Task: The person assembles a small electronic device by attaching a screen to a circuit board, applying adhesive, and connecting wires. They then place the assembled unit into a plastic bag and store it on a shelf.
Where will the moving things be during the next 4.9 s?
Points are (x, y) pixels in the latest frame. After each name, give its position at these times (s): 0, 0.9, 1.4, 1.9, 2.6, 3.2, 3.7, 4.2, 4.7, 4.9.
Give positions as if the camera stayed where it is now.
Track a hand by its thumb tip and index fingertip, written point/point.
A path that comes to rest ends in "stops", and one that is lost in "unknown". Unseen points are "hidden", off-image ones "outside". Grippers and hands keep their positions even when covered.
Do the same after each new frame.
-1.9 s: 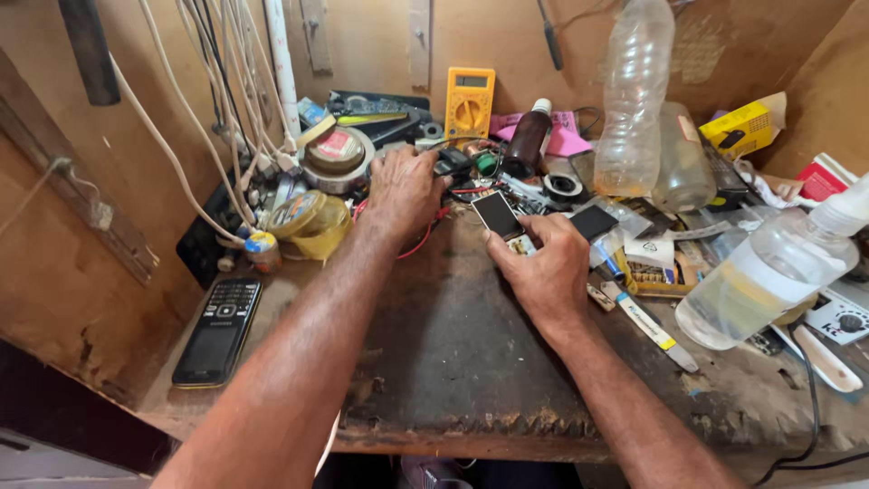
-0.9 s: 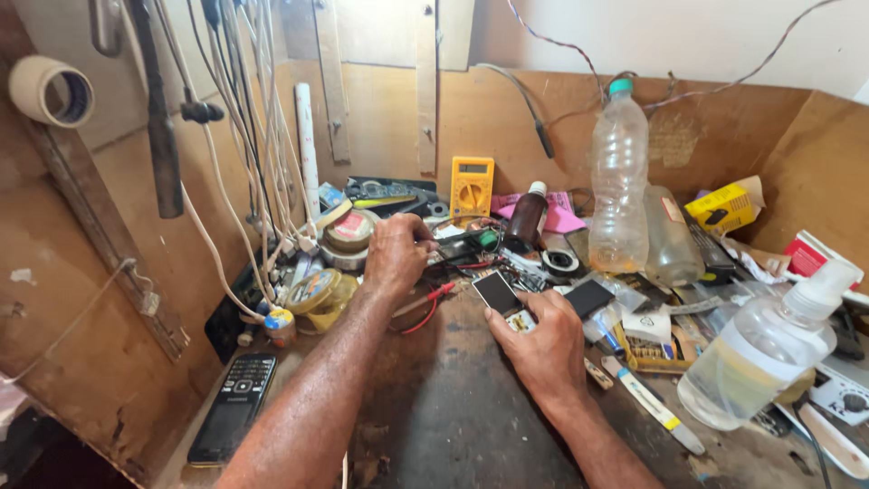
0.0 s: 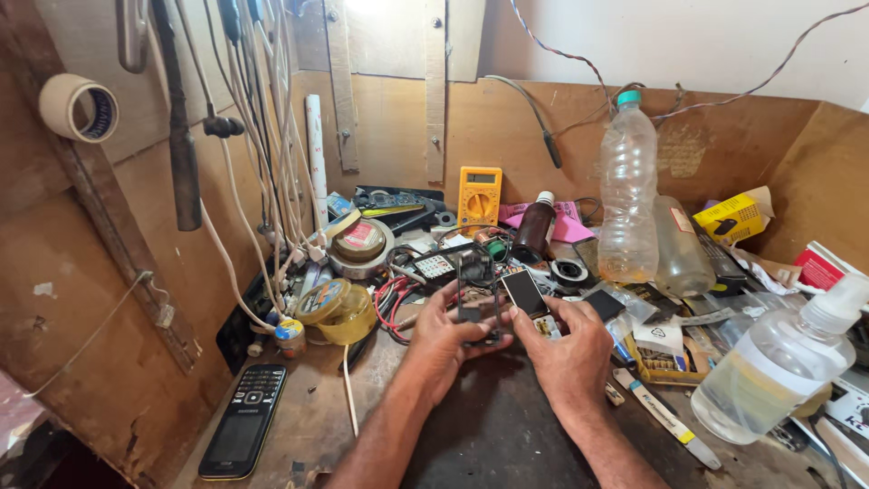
phone circuit board with screen: (531, 304) (479, 297) (475, 301) (471, 312) (472, 302) (471, 300) (469, 300) (472, 301) (471, 297) (468, 295)
black plastic phone housing frame: (478, 302) (453, 294) hidden hidden hidden hidden hidden hidden hidden hidden
left hand: (485, 323)/(469, 281) (450, 299)/(453, 279) (450, 293)/(450, 269) (448, 290)/(450, 272) (432, 287)/(449, 276) (438, 290)/(451, 276) (445, 291)/(451, 273) (449, 292)/(456, 272) stops
right hand: (520, 313)/(546, 299) (465, 308)/(495, 291) (461, 314)/(494, 297) (473, 308)/(500, 292) (457, 308)/(487, 294) (457, 309)/(484, 294) (460, 313)/(477, 286) (459, 314)/(481, 287) (459, 306)/(480, 281) (455, 304)/(477, 279)

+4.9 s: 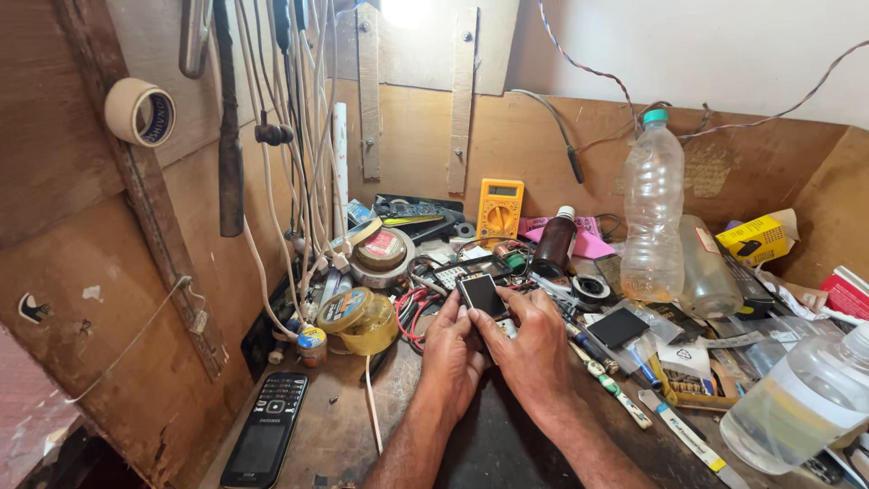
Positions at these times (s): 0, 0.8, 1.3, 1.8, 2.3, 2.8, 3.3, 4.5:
phone circuit board with screen: (489, 306) (509, 338) (518, 329) (503, 321) (494, 313) (491, 312) (493, 325) (529, 326)
left hand: (472, 307)/(474, 278) (519, 334)/(520, 299) (525, 341)/(527, 301) (479, 297)/(504, 297) (456, 291)/(490, 281) (465, 294)/(488, 275) (463, 299)/(479, 288) (483, 298)/(488, 304)
right hand: (477, 315)/(499, 290) (526, 304)/(517, 323) (539, 299)/(528, 305) (527, 313)/(528, 310) (479, 329)/(517, 314) (480, 326)/(515, 313) (491, 317)/(498, 315) (518, 343)/(538, 310)

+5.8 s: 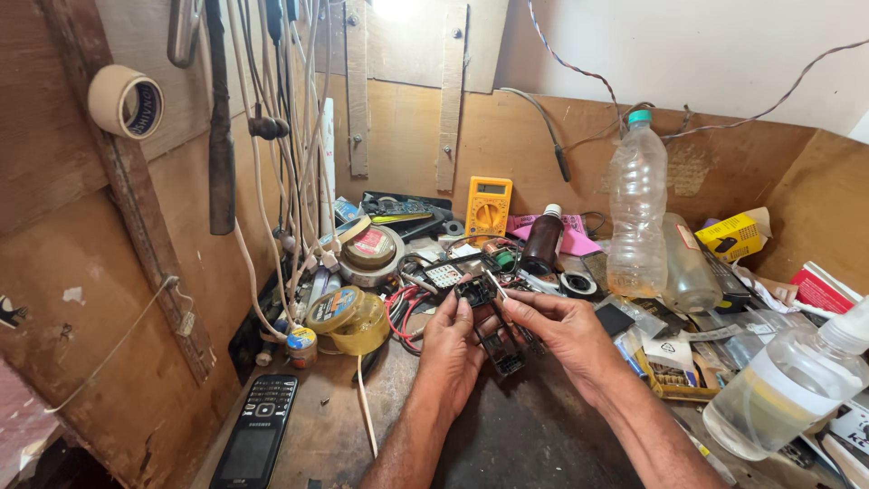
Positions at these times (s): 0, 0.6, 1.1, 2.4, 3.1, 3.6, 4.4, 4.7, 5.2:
phone circuit board with screen: (500, 291) (488, 297) (488, 305) (488, 328) (505, 343) (496, 337) (522, 332) (503, 357) (494, 340)
black plastic phone housing frame: (490, 326) (491, 332) (492, 336) hidden hidden hidden (510, 342) (498, 372) hidden
left hand: (464, 299)/(475, 275) (472, 299)/(476, 280) (470, 299)/(476, 283) (478, 306)/(482, 293) (500, 322)/(484, 286) (493, 317)/(490, 291) (455, 285)/(460, 279) (468, 346)/(464, 292) (481, 362)/(470, 300)
right hand: (512, 306)/(499, 296) (496, 314)/(488, 298) (486, 321)/(490, 294) (524, 320)/(512, 323) (497, 297)/(503, 302) (500, 307)/(498, 305) (530, 368)/(567, 312) (528, 387)/(539, 314) (505, 379)/(515, 326)

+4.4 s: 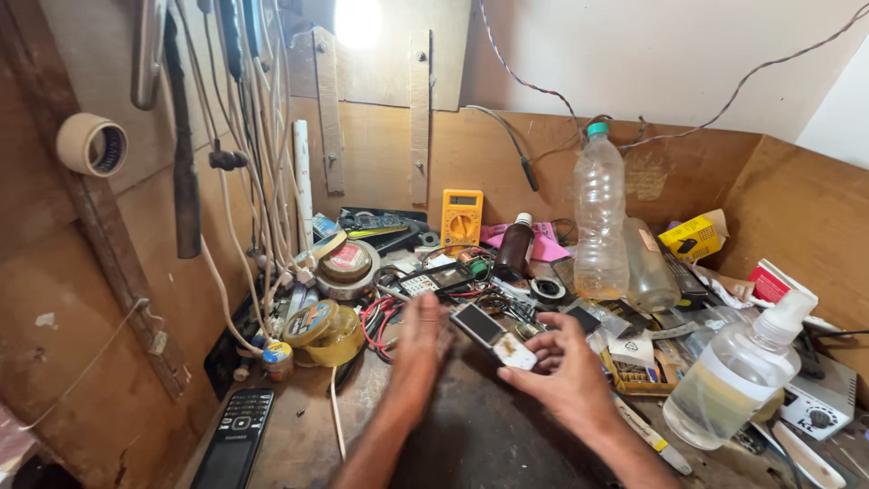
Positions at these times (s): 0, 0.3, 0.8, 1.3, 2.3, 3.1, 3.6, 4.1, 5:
phone circuit board with screen: (494, 337) (477, 362) (464, 346) (474, 344) (481, 345) stops
black plastic phone housing frame: (485, 348) (474, 377) hidden hidden hidden hidden hidden hidden hidden
left hand: (429, 295)/(436, 289) (442, 353)/(436, 301) (457, 368)/(444, 309) (462, 370)/(465, 328) (473, 383)/(481, 350) (479, 388)/(481, 353) (478, 389)/(484, 350) (475, 391)/(485, 350) (470, 390)/(480, 354)
right hand: (504, 371)/(539, 316) (502, 390)/(511, 319) (479, 383)/(489, 332) (478, 382)/(483, 334) (493, 382)/(500, 356) (531, 365)/(523, 338) (519, 374)/(508, 346) (487, 374)/(492, 338) (494, 376)/(487, 341)

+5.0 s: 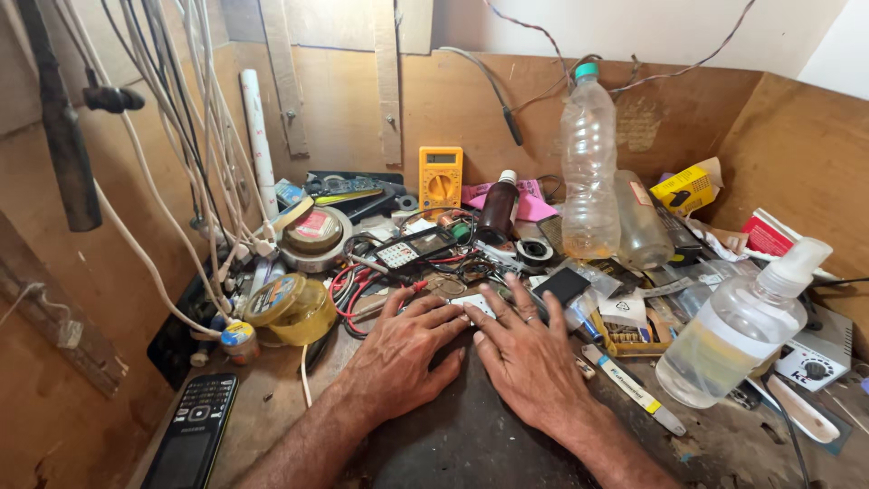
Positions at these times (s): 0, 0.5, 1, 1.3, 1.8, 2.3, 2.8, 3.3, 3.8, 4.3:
phone circuit board with screen: (466, 307) (466, 307) (466, 307) (466, 307) (449, 315) (446, 315) (445, 315) (450, 313) (456, 309) (456, 309)
left hand: (456, 357)/(466, 319) (458, 355)/(465, 316) (448, 355)/(450, 301) (442, 354)/(448, 311) (426, 329)/(423, 277) (426, 334)/(403, 263) (426, 335)/(415, 264) (437, 330)/(439, 276) (458, 336)/(459, 307) (457, 345)/(454, 317)
right hand: (481, 340)/(473, 305) (475, 336)/(482, 289) (465, 343)/(469, 298) (465, 346)/(468, 301) (466, 345)/(468, 301) (467, 346)/(466, 300) (467, 344)/(466, 300) (467, 345)/(467, 301) (467, 346)/(472, 299) (470, 343)/(478, 288)

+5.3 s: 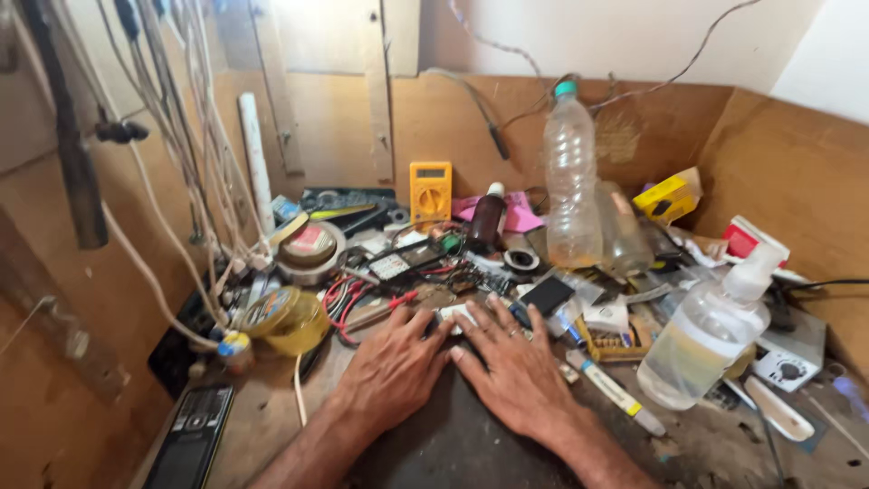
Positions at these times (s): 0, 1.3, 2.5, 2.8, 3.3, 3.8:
left hand: (447, 358)/(448, 320) (445, 358)/(448, 334) (434, 364)/(437, 321) (433, 364)/(436, 322) (436, 363)/(436, 319) (448, 360)/(434, 302)

